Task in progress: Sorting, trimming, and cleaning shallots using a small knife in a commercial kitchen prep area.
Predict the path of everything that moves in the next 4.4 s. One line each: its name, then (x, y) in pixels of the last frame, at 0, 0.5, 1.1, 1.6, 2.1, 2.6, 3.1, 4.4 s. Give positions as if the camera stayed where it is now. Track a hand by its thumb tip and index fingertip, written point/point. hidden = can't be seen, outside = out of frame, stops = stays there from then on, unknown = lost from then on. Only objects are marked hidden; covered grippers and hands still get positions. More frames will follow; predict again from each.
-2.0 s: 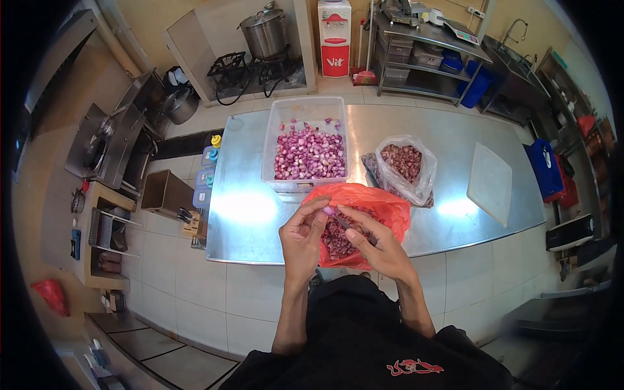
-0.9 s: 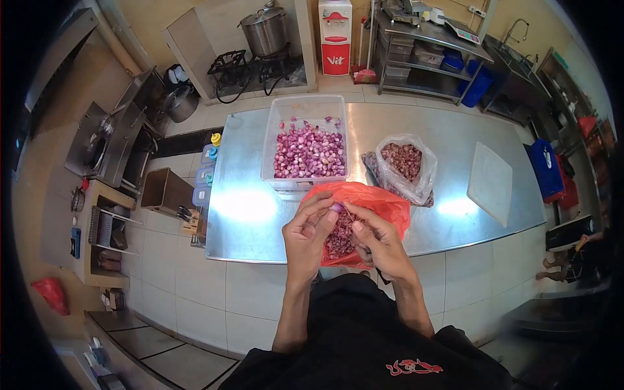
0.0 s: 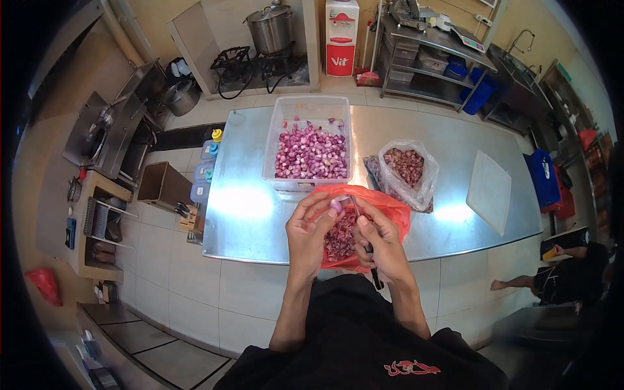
small black-handled knife: (367, 242) (375, 228) (372, 218) (410, 228) (431, 237) (440, 226) (407, 209) (394, 216)
small purple shallot: (336, 206) (331, 202) (337, 190) hidden hidden hidden hidden hidden
small purple shallot: hidden hidden hidden hidden hidden (415, 161) (395, 182) (366, 184)
left hand: (333, 210)/(329, 196) (326, 206)/(328, 195) (335, 192)/(333, 183) (385, 172)/(387, 165) (399, 182)/(400, 182) (413, 165)/(413, 162) (390, 186)/(394, 181) (360, 192)/(360, 179)
right hand: (363, 220)/(354, 200) (367, 216)/(363, 201) (368, 211)/(373, 210) (405, 201)/(407, 195) (429, 210)/(429, 206) (437, 199)/(435, 194) (401, 186)/(396, 180) (393, 195)/(385, 179)

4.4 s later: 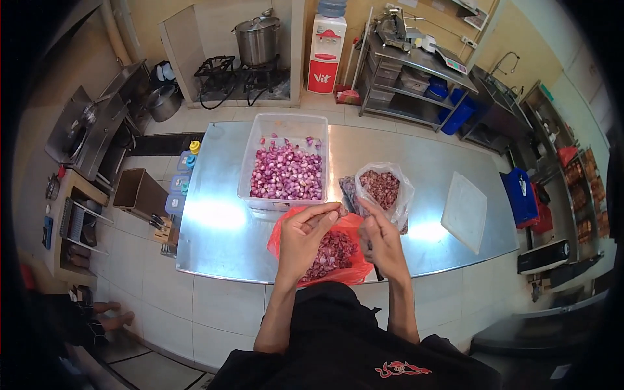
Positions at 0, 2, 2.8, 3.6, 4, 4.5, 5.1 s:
small black-handled knife: (369, 241) (346, 263) (343, 246) (343, 251) (340, 251) (340, 251) (342, 243)
small purple shallot: (341, 210) (330, 226) (327, 223) (325, 227) (323, 228) (323, 230) (321, 224)
left hand: (335, 217)/(336, 204) (321, 232)/(324, 216) (319, 229)/(321, 212) (320, 236)/(318, 215) (318, 237)/(317, 218) (319, 239)/(315, 218) (315, 229)/(315, 213)
right hand: (368, 220)/(360, 203) (344, 241)/(335, 233) (341, 247)/(337, 225) (343, 250)/(336, 230) (340, 255)/(334, 231) (342, 252)/(333, 231) (343, 245)/(340, 236)

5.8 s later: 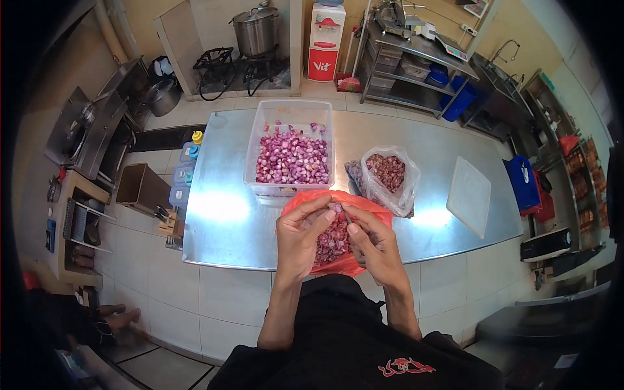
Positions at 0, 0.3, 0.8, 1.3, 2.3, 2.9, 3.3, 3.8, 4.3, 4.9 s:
left hand: (330, 215)/(328, 197) (330, 209)/(330, 195) (326, 209)/(326, 195) (329, 208)/(328, 195) (326, 207)/(324, 190) (322, 203)/(321, 188) (325, 208)/(324, 192) (328, 211)/(328, 194) stops
right hand: (353, 228)/(343, 209) (351, 227)/(344, 205) (358, 219)/(354, 202) (349, 228)/(345, 205) (347, 228)/(338, 207) (349, 221)/(349, 205) (345, 231)/(343, 204) (348, 232)/(344, 206) (355, 231)/(346, 211) (357, 219)/(352, 198)

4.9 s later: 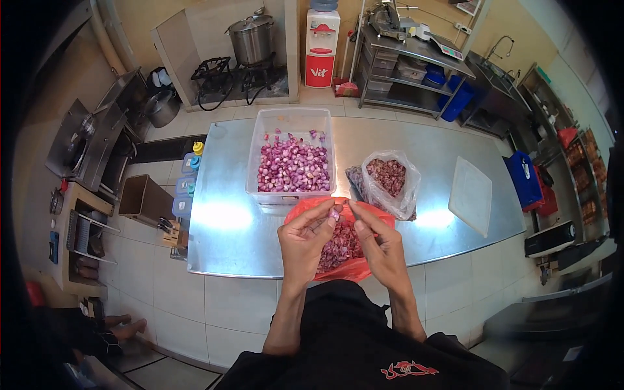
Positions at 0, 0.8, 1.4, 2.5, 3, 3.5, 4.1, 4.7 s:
small black-handled knife: (359, 226) (349, 226) (351, 238) (360, 224) (367, 248) (362, 249) (361, 244) (369, 242)
small purple shallot: (334, 214) (331, 208) (328, 205) (337, 211) (337, 212) (342, 215) (342, 212) (338, 203)
right hand: (359, 226)/(353, 205) (347, 231)/(342, 206) (346, 233)/(336, 212) (355, 221)/(353, 200) (359, 228)/(357, 203) (356, 230)/(347, 208) (356, 224)/(349, 201) (363, 218)/(359, 199)

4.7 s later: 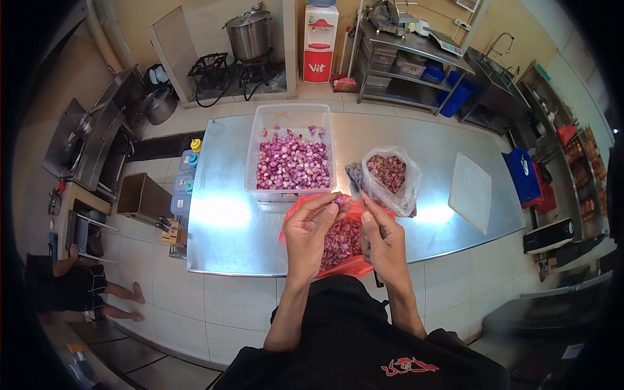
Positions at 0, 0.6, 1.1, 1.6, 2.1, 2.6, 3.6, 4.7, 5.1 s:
small black-handled knife: (371, 241) (354, 222) (361, 227) (365, 231) (364, 233) (372, 234) (342, 258) (350, 244) (345, 256)
small purple shallot: (339, 201) (340, 200) (344, 208) (349, 212) (349, 213) (351, 220) (328, 243) (320, 241) (328, 243)
left hand: (333, 207)/(335, 196) (337, 211)/(332, 191) (340, 217)/(339, 197) (344, 222)/(343, 200) (344, 223)/(342, 201) (343, 228)/(343, 210) (321, 251)/(321, 239) (311, 248)/(312, 238) (323, 250)/(323, 240)
right hand: (364, 216)/(360, 197) (353, 227)/(351, 202) (360, 231)/(354, 206) (364, 240)/(358, 213) (364, 238)/(357, 215) (370, 239)/(365, 218) (344, 261)/(337, 238) (349, 250)/(352, 241) (345, 261)/(336, 240)

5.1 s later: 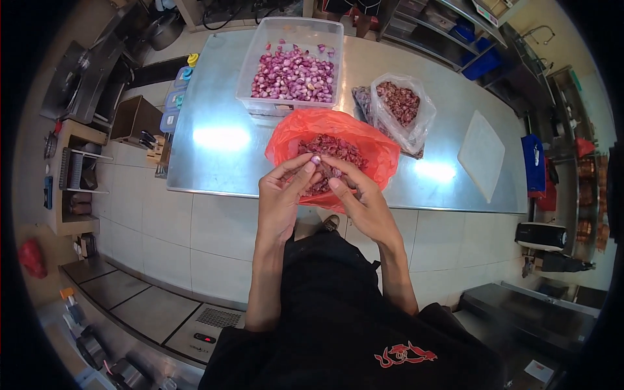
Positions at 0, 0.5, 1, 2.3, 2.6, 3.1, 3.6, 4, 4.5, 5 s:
small black-handled knife: (333, 177) (352, 175) (394, 198) (448, 146) (448, 144) (449, 145) (453, 150) (453, 137) (426, 134) (429, 120)
clear plastic bag of unpeeled shallots: (397, 112) (397, 112) (397, 112) (391, 121) (395, 120) (398, 119) (406, 118) (415, 111) stops
left hand: (308, 167)/(311, 155) (305, 118)/(303, 112) (363, 108)/(367, 101) (399, 145)/(403, 130) (405, 148)/(407, 128) (407, 143)/(409, 127) (413, 135)/(413, 124) (412, 124)/(415, 117) (415, 115)/(417, 111) (409, 109)/(409, 107)
right hand: (332, 184)/(326, 157) (350, 176)/(356, 174) (389, 167)/(395, 163) (443, 146)/(442, 139) (442, 145)/(441, 137) (444, 147)/(443, 141) (447, 151)/(446, 145) (449, 131)/(456, 126) (417, 117)/(414, 115) (421, 116)/(422, 114)

